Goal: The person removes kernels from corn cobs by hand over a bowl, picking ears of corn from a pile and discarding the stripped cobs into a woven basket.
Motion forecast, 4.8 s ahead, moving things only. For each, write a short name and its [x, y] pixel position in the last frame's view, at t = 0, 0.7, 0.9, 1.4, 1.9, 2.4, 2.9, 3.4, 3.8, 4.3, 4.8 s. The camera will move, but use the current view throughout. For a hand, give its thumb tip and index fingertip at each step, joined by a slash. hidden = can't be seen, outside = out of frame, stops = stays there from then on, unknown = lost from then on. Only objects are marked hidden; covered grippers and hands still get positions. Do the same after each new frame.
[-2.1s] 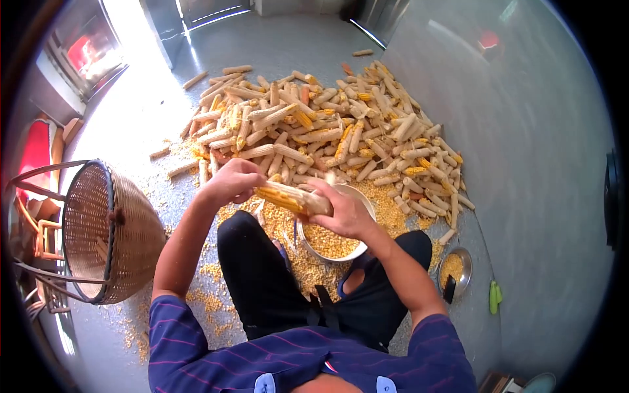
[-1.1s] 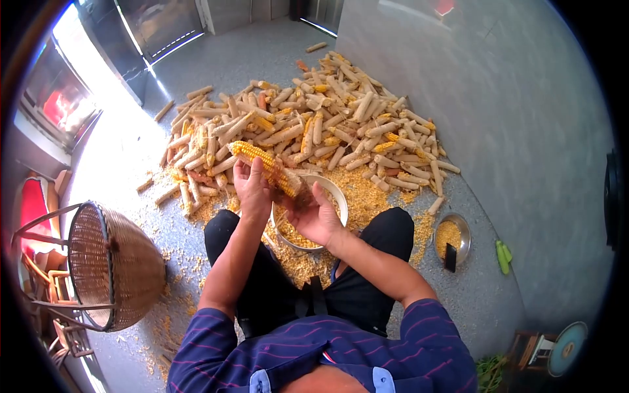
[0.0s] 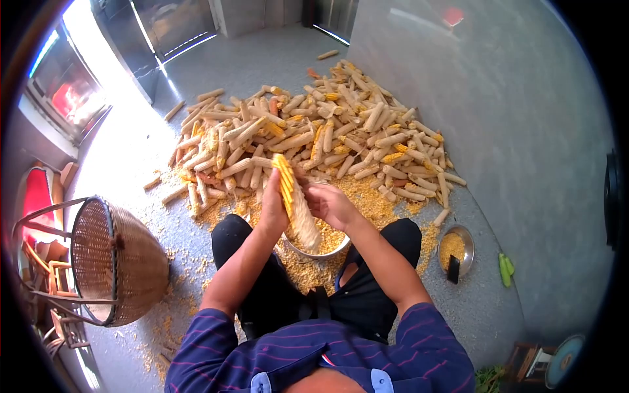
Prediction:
long corn cob with rows of yellow kernels: [294, 201] [302, 170] [300, 165] [295, 172] [339, 193] [334, 212] [333, 211] [336, 209] [334, 211] [329, 211] [322, 212]
left hand: [278, 169]/[298, 171] [76, 239]/[83, 238] [86, 257]/[74, 258] [309, 204]/[303, 190] [341, 230]/[328, 209] [323, 223]/[322, 237] [327, 220]/[323, 229] [317, 214]/[326, 224] [320, 218]/[326, 231] [315, 208]/[326, 212] [316, 208]/[323, 206]
right hand: [312, 187]/[300, 183] [316, 190]/[315, 194] [308, 194]/[312, 190] [320, 196]/[309, 197] [352, 173]/[333, 174] [341, 185]/[330, 197] [339, 187]/[330, 200] [347, 181]/[337, 193] [345, 181]/[334, 194] [334, 187]/[325, 198] [330, 190]/[322, 194]

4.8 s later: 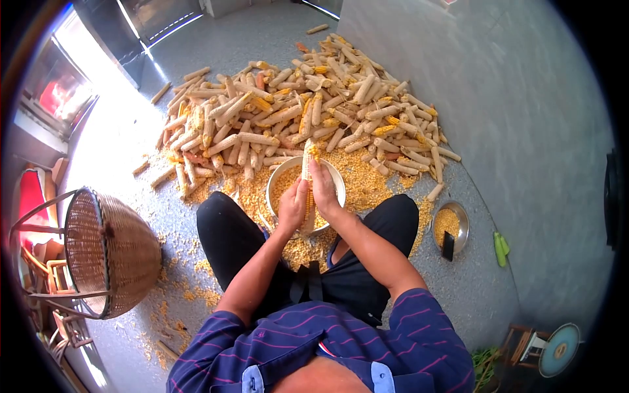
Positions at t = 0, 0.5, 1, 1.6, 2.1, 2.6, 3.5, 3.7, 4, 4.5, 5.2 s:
long corn cob with rows of yellow kernels: [309, 185] [307, 183] [313, 192] [308, 195] [306, 198] [303, 196] [312, 192] [314, 201] stops
left hand: [302, 181]/[310, 179] [306, 186]/[309, 191] [307, 188]/[318, 203] [300, 188]/[317, 202] [297, 191]/[316, 205] [291, 187]/[312, 203] [321, 201]/[307, 200] [320, 208]/[318, 216] [316, 202]/[322, 214] [318, 209]/[314, 206] [312, 212]/[302, 205]
right hand: [316, 162]/[309, 166] [321, 159]/[303, 164] [324, 149]/[312, 144] [311, 159]/[310, 158] [316, 161]/[317, 154] [311, 164]/[311, 156] [319, 151]/[317, 158] [323, 156]/[326, 167] [317, 155]/[322, 162] [303, 176]/[306, 178] [310, 165]/[315, 167]

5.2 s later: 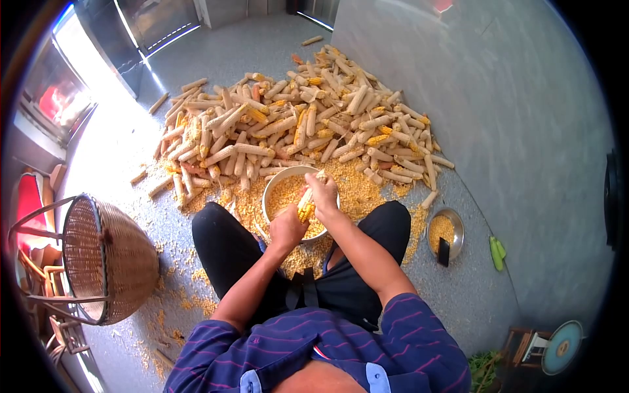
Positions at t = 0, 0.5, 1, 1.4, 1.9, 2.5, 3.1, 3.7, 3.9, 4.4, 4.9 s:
long corn cob with rows of yellow kernels: [306, 206] [305, 215] [299, 207] [292, 194] [291, 199] [298, 187] [307, 185] [308, 189] [304, 191] [301, 185] [300, 187]
left hand: [307, 220]/[297, 214] [303, 222]/[307, 232] [309, 216]/[309, 216] [298, 204]/[290, 196] [304, 207]/[305, 203] [309, 213]/[307, 216] [313, 224]/[309, 225] [308, 224]/[309, 218] [308, 227]/[305, 222] [303, 214]/[298, 212] [307, 222]/[302, 221]
right hand: [304, 174]/[309, 177] [327, 158]/[319, 177] [292, 186]/[295, 180] [277, 195]/[285, 183] [295, 180]/[286, 186] [289, 181]/[295, 174] [303, 177]/[300, 175] [298, 187]/[299, 190] [295, 186]/[296, 186] [292, 183]/[296, 181] [296, 185]/[289, 182]

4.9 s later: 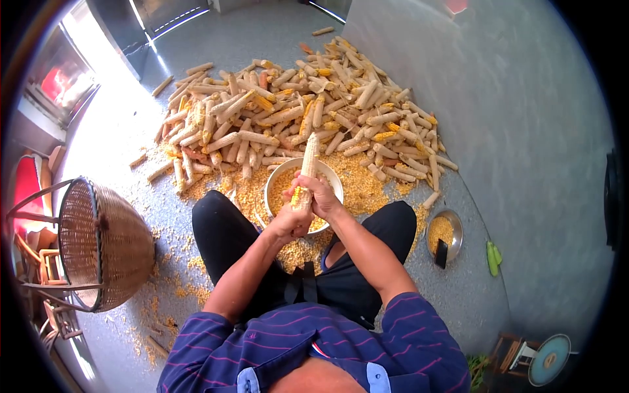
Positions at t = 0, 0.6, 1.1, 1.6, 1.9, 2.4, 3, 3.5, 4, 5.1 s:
long corn cob with rows of yellow kernels: [306, 180] [299, 180] [295, 180] [301, 176] [318, 185] [326, 185] [313, 173] [273, 185] [75, 254] hidden
pale corn cob with a yellow tip: [220, 142] [220, 142] [220, 142] [220, 142] [220, 142] [220, 142] [220, 142] [220, 142] [220, 142] [245, 135]
left hand: [311, 216]/[306, 215] [309, 208]/[306, 207] [302, 202]/[300, 199] [304, 204]/[307, 206] [313, 222]/[313, 224] [307, 195]/[308, 206] [294, 196]/[312, 201] [263, 237]/[265, 229] [73, 258]/[82, 240] [212, 136]/[223, 133]
right hand: [302, 178]/[295, 174] [295, 184]/[300, 185] [285, 192]/[299, 180] [308, 167]/[296, 167] [338, 149]/[322, 152] [349, 150]/[345, 156] [311, 169]/[299, 178] [377, 137]/[370, 131] [338, 149]/[335, 146] [321, 144]/[314, 134]

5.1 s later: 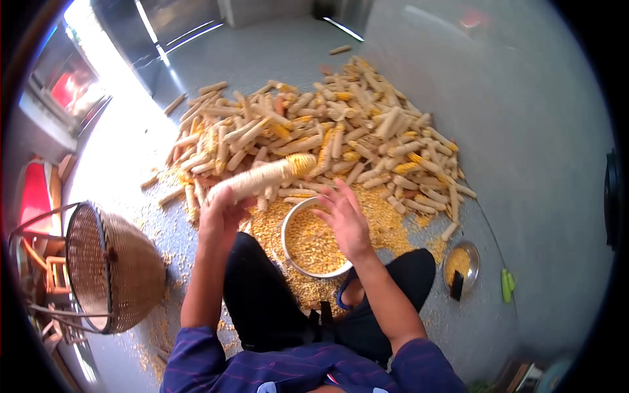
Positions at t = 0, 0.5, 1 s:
pale corn cob with a yellow tip: [261, 178] [323, 226] [328, 240]
left hand: [225, 187]/[237, 181] [312, 272]/[306, 243] [333, 267]/[325, 263]
right hand: [346, 198]/[338, 181] [371, 204]/[350, 198] [332, 222]/[334, 216]

